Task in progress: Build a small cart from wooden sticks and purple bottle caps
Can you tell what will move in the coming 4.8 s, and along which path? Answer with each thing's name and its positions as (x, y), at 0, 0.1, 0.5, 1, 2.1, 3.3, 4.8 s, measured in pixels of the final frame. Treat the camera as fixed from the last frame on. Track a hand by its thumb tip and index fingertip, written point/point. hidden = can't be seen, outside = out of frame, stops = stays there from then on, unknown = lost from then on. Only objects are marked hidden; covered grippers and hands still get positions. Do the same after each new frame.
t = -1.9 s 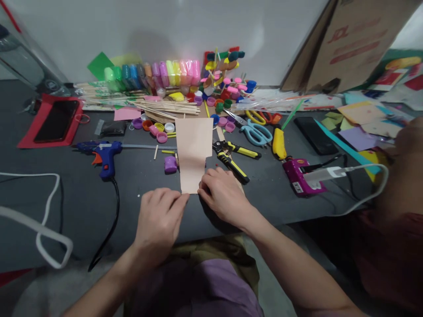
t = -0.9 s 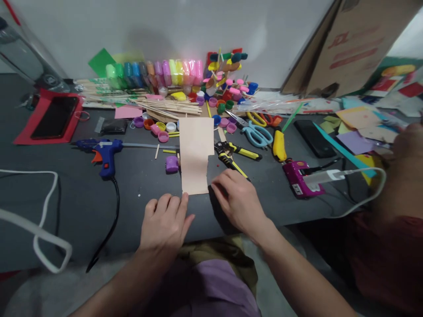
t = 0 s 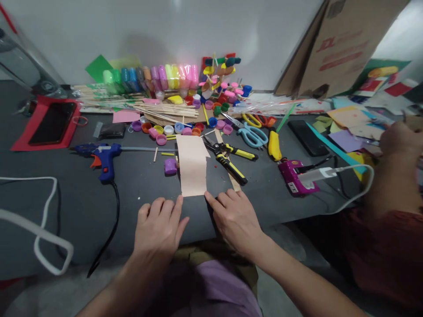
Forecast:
peach paper sheet: (193, 164) (192, 166) (193, 163) (194, 163) (198, 168) (189, 172) (190, 172)
left hand: (182, 213)/(181, 198) (183, 211)/(183, 198) (185, 208)/(188, 198) (187, 199)/(191, 196) (191, 203)/(193, 204) (187, 208)/(186, 216) (197, 222)/(198, 209)
right hand: (213, 204)/(205, 194) (209, 204)/(202, 193) (212, 204)/(203, 193) (203, 194)/(202, 195) (203, 205)/(203, 206) (204, 206)/(206, 210) (212, 214)/(201, 209)

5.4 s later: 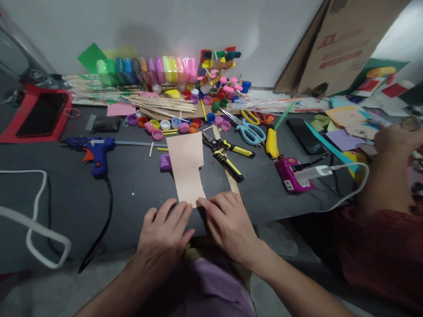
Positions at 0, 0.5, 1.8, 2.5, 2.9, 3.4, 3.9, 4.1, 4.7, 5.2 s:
peach paper sheet: (186, 168) (187, 168) (185, 169) (186, 174) (187, 169) (211, 184) (209, 179) (209, 180) (207, 183) (208, 180)
left hand: (189, 221)/(191, 205) (191, 222)/(191, 204) (180, 225)/(182, 207) (175, 224)/(179, 204) (183, 204)/(191, 200) (211, 172)/(202, 187) (206, 168)/(196, 185) (206, 169)/(198, 185) (206, 169)/(194, 185) (203, 166)/(200, 181)
right hand: (207, 210)/(199, 202) (205, 200)/(205, 205) (196, 219)/(192, 205) (199, 207)/(198, 207) (207, 204)/(208, 210) (217, 167)/(219, 173) (210, 164)/(215, 168) (209, 165)/(213, 169) (206, 167)/(212, 170) (209, 162)/(213, 166)

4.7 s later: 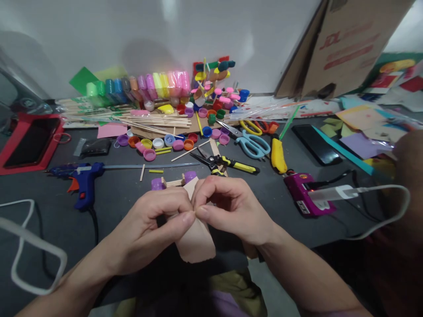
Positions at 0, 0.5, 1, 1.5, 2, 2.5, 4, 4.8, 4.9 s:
peach paper sheet: (194, 235) (195, 229) (189, 234) (186, 233) (185, 232) (183, 231) (182, 228) (183, 225) (183, 224)
narrow peach paper strip: hidden hidden (197, 201) (197, 201) (195, 200) (195, 199) (193, 193) (196, 188) (196, 187)
left hand: (194, 211)/(179, 234) (191, 206)/(187, 226) (188, 203)/(187, 221) (193, 205)/(185, 226) (191, 203)/(186, 217) (193, 204)/(187, 215) (192, 203)/(187, 209) (189, 198)/(183, 203) (188, 198)/(181, 204)
right hand: (191, 215)/(199, 215) (194, 208)/(201, 209) (192, 206)/(199, 208) (194, 206)/(199, 211) (193, 209)/(200, 213) (197, 205)/(200, 215) (199, 206)/(205, 211) (203, 197)/(208, 207) (205, 195)/(210, 206)

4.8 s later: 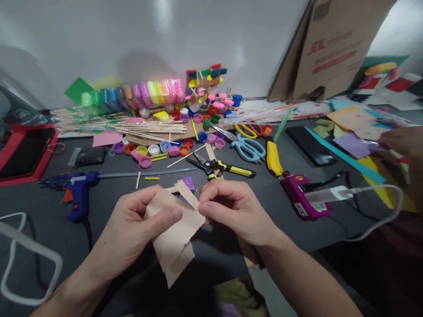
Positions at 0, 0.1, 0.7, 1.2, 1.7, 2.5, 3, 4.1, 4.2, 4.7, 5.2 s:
peach paper sheet: (174, 236) (175, 236) (168, 233) (122, 102) (131, 124) stops
narrow peach paper strip: (189, 196) (189, 195) (217, 170) (217, 163) (206, 168) (193, 178) (193, 180) (203, 225) (202, 224) (203, 221) (203, 215)
left hand: (183, 207)/(178, 211) (182, 207)/(176, 212) (176, 197)/(168, 212) (89, 70)/(83, 65) (181, 149)/(180, 152) (186, 172)/(185, 174) (186, 172)/(188, 177) (203, 203)/(201, 210) (203, 203)/(200, 210) (204, 200)/(201, 209) (196, 194)/(194, 196)
right hand: (196, 206)/(202, 215) (198, 203)/(204, 214) (216, 181)/(220, 195) (215, 171)/(219, 186) (211, 177)/(211, 190) (199, 187)/(200, 197) (197, 189)/(197, 197) (203, 206)/(208, 204) (202, 207)/(209, 206) (203, 207)/(209, 209) (202, 212)/(205, 207)

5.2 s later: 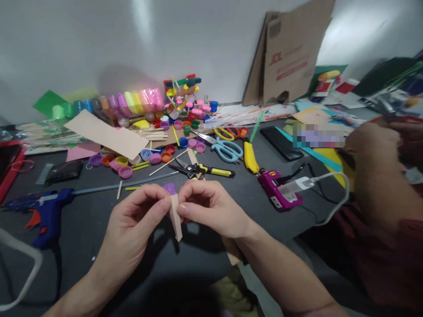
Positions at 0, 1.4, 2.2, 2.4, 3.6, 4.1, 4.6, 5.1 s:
narrow peach paper strip: (176, 217) (151, 185) (143, 182) (140, 179) (110, 163) (109, 162) (121, 168) (122, 169)
light blue scissors: (219, 145) (219, 145) (218, 146) (218, 148) (201, 216) stops
left hand: (170, 198)/(169, 200) (155, 187)/(151, 184) (153, 179)/(148, 181) (148, 176)/(145, 176) (114, 156)/(114, 161) (113, 156)/(114, 160) (128, 164)/(123, 167) (135, 167)/(126, 171)
right hand: (171, 214)/(179, 210) (165, 198)/(169, 210) (229, 153)/(228, 153) (229, 155)/(229, 157) (205, 242)/(200, 237) (201, 239)/(200, 237) (198, 236)/(201, 234) (201, 237)/(204, 236)

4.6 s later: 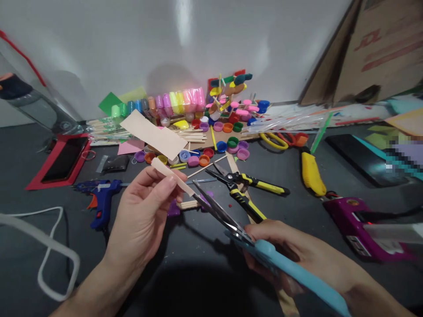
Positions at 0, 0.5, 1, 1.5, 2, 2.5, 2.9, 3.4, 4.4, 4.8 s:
narrow peach paper strip: (172, 177) (175, 179) (177, 179) (176, 180) (176, 181) (176, 182) (176, 183) (181, 188) (186, 192) (185, 193)
left hand: (180, 173)/(174, 176) (187, 178)/(178, 181) (185, 178)/(166, 166) (184, 180)/(166, 160) (184, 182)/(168, 160) (185, 182)/(171, 158) (185, 183)/(173, 159) (182, 178)/(178, 188) (186, 181)/(183, 189) (185, 181)/(182, 189)
right hand: (254, 277)/(249, 268) (258, 279)/(253, 272) (263, 283)/(256, 274) (265, 287)/(259, 275) (264, 285)/(265, 273) (269, 286)/(266, 272) (269, 288)/(273, 276) (276, 292)/(264, 280) (264, 283)/(269, 286) (267, 284)/(263, 281)

